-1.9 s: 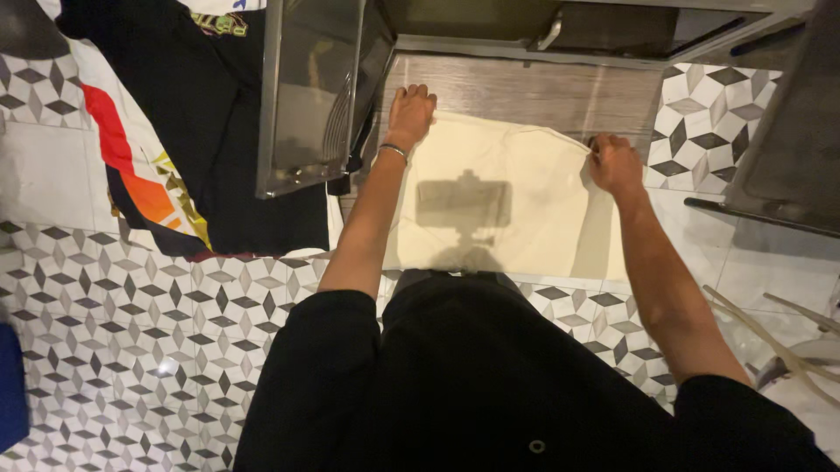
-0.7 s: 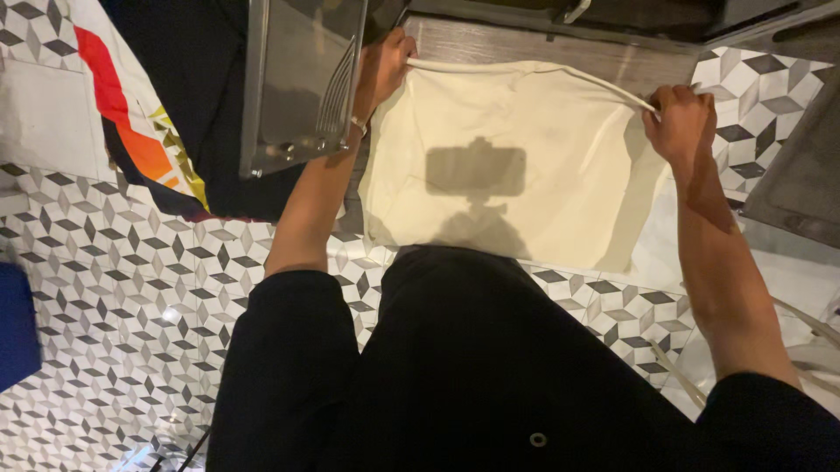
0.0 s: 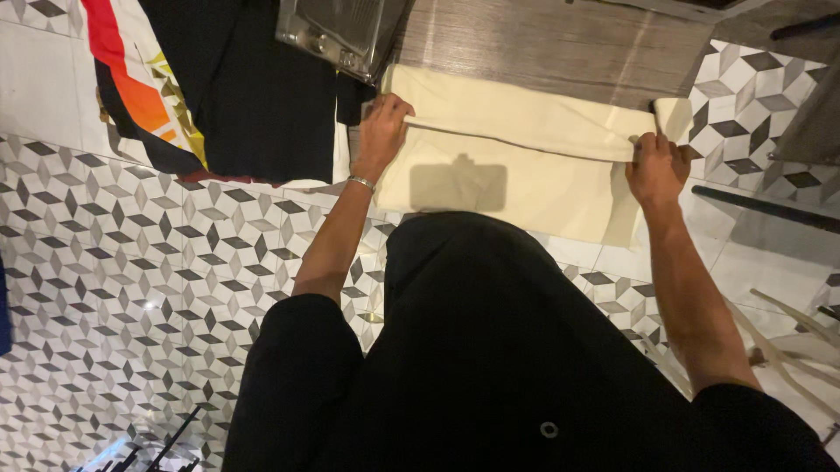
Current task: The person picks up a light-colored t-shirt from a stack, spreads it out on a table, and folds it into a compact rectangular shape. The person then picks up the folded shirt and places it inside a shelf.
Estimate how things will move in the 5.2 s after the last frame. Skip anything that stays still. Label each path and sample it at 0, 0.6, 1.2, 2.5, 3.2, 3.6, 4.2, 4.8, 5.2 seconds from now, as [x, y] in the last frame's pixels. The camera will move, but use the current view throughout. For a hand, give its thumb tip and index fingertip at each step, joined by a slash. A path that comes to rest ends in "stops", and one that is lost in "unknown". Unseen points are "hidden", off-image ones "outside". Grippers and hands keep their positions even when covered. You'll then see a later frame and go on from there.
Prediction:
cream t-shirt: [525, 152] [513, 158] [497, 166] [492, 157] [489, 156] [487, 157] [490, 158] stops
left hand: [405, 122]/[411, 115] [393, 133]/[402, 123] [426, 124]/[422, 85] [384, 128]/[368, 87] stops
right hand: [634, 159]/[639, 150] [607, 176]/[617, 163] [582, 182]/[596, 165] [638, 144]/[637, 150] [641, 120]/[651, 122] [616, 127]/[651, 112] [650, 111]/[653, 117] [675, 97]/[669, 113] [640, 134]/[644, 132]

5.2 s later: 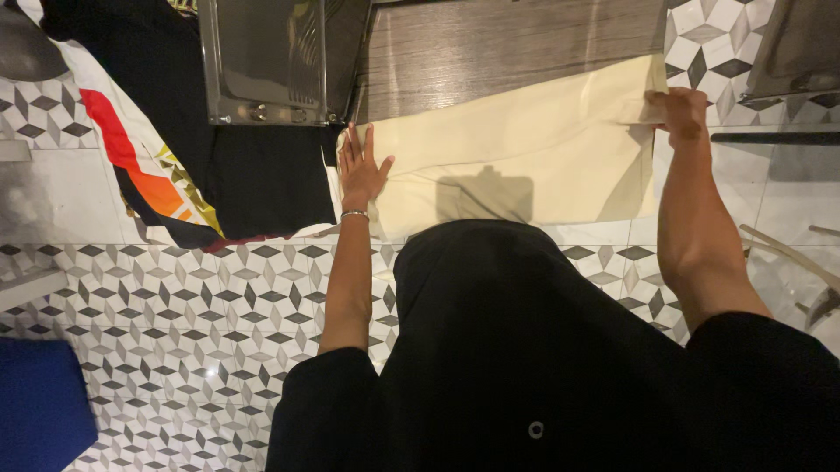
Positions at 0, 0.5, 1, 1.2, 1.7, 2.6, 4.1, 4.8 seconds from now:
cream t-shirt: [505, 155] [506, 154] [511, 150] [512, 148] [502, 153] [508, 151] [513, 109] [517, 163]
left hand: [393, 158]/[369, 124] [397, 162]/[375, 127] [396, 166]/[395, 161] [403, 172]/[401, 161] [416, 164]/[394, 135] [425, 148]/[398, 115] [408, 199]/[413, 179] [399, 217]/[399, 212]
right hand: [648, 91]/[652, 88] [657, 100]/[655, 108] [663, 115]/[663, 118] [661, 119]/[680, 110] [538, 141]/[560, 107] [530, 154]/[559, 113] [521, 194]/[514, 183] [526, 203]/[524, 195]

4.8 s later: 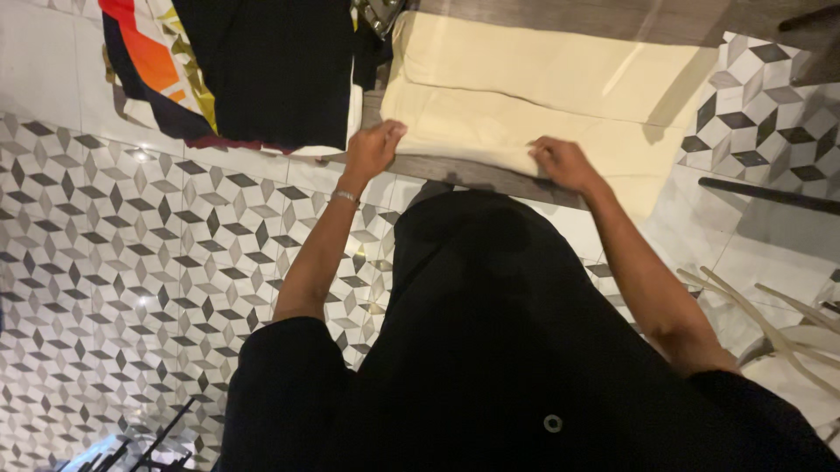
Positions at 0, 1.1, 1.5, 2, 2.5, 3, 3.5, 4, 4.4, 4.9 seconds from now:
cream t-shirt: [538, 105] [533, 99] [536, 102] [530, 116] [530, 116] [526, 118] [540, 113] [543, 110] [543, 111] [552, 99]
left hand: [403, 129]/[403, 125] [401, 84]/[406, 75] [449, 126]/[443, 87] [407, 132]/[398, 94] [398, 132]/[386, 93] [424, 111]/[413, 88] [487, 117]/[484, 113] [485, 113]/[480, 108] [483, 113]/[480, 107] [448, 137]/[435, 102]
right hand: [532, 154]/[531, 147] [538, 109]/[545, 110] [539, 135]/[545, 114] [545, 168]/[549, 153] [581, 184]/[585, 175] [650, 162]/[652, 156] [661, 150]/[659, 147] [645, 165]/[644, 165] [652, 162]/[648, 166] [554, 168]/[585, 136]

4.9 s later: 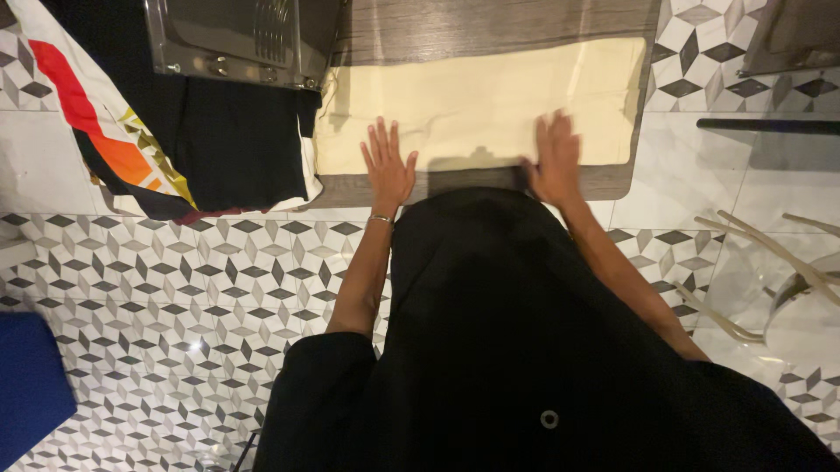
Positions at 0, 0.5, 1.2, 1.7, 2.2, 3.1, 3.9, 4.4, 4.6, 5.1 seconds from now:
left hand: [415, 150]/[394, 120] [398, 141]/[365, 119] [414, 124]/[413, 107] [412, 143]/[394, 108] [427, 170]/[424, 124] [434, 111]/[426, 73] [426, 112]/[416, 76] [452, 126]/[444, 89] [445, 130]/[432, 95] [442, 136]/[426, 102]
right hand: [527, 157]/[551, 118] [538, 147]/[576, 117] [487, 153]/[503, 112] [532, 128]/[571, 94] [506, 151]/[531, 110] [432, 129]/[443, 85] [597, 85]/[636, 55] [623, 120]/[659, 99] [624, 109]/[655, 100] [628, 114]/[649, 101]

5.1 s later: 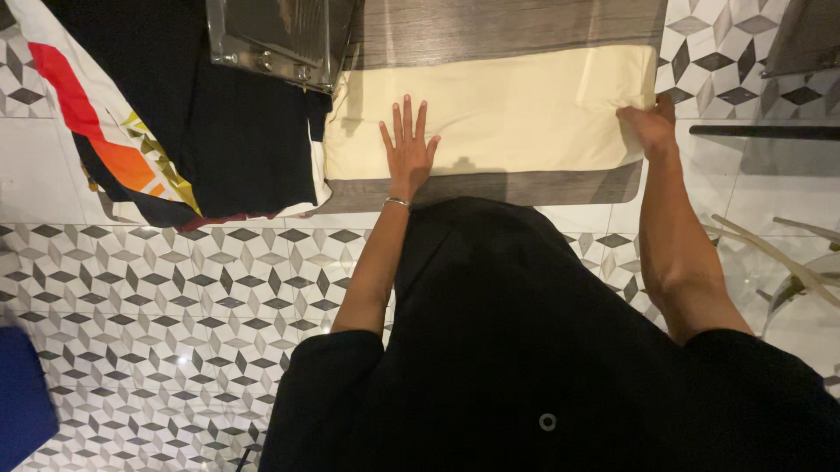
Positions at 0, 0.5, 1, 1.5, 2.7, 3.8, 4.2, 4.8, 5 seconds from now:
cream t-shirt: [491, 114] [493, 113] [489, 112] [490, 112] [499, 111] [477, 101] [470, 97] stops
left hand: [438, 136]/[421, 102] [426, 141]/[407, 107] [424, 141]/[405, 108] unknown
right hand: [620, 112]/[639, 100] [623, 103]/[630, 84] [626, 106]/[628, 103] [632, 96]/[630, 92] [566, 69]/[567, 44] [411, 116]/[411, 85] [399, 114]/[405, 79] [416, 96]/[415, 78] [464, 76]/[460, 58]

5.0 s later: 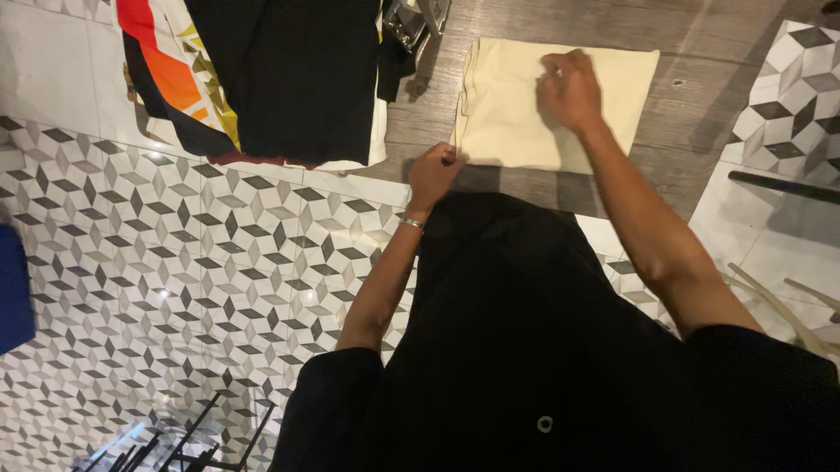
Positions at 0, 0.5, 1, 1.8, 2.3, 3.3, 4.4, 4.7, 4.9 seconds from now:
cream t-shirt: [554, 106] [555, 108] [593, 104] [598, 105] [603, 109] [574, 120] [579, 115] [593, 105] [593, 105]
left hand: [469, 158]/[454, 155] [458, 150]/[451, 152] [487, 156]/[480, 170] [508, 158]/[501, 157] [501, 171]/[499, 165] [511, 138]/[498, 136] [540, 84]/[531, 58] [552, 150]/[546, 94] [537, 162]/[529, 101]
right hand: [547, 82]/[546, 63] [584, 102]/[605, 50] [650, 123]/[664, 134] [600, 185]/[598, 190] [602, 198]/[600, 197] [608, 160]/[611, 157] [647, 90]/[658, 85] [555, 146]/[557, 110] [557, 152]/[553, 108]

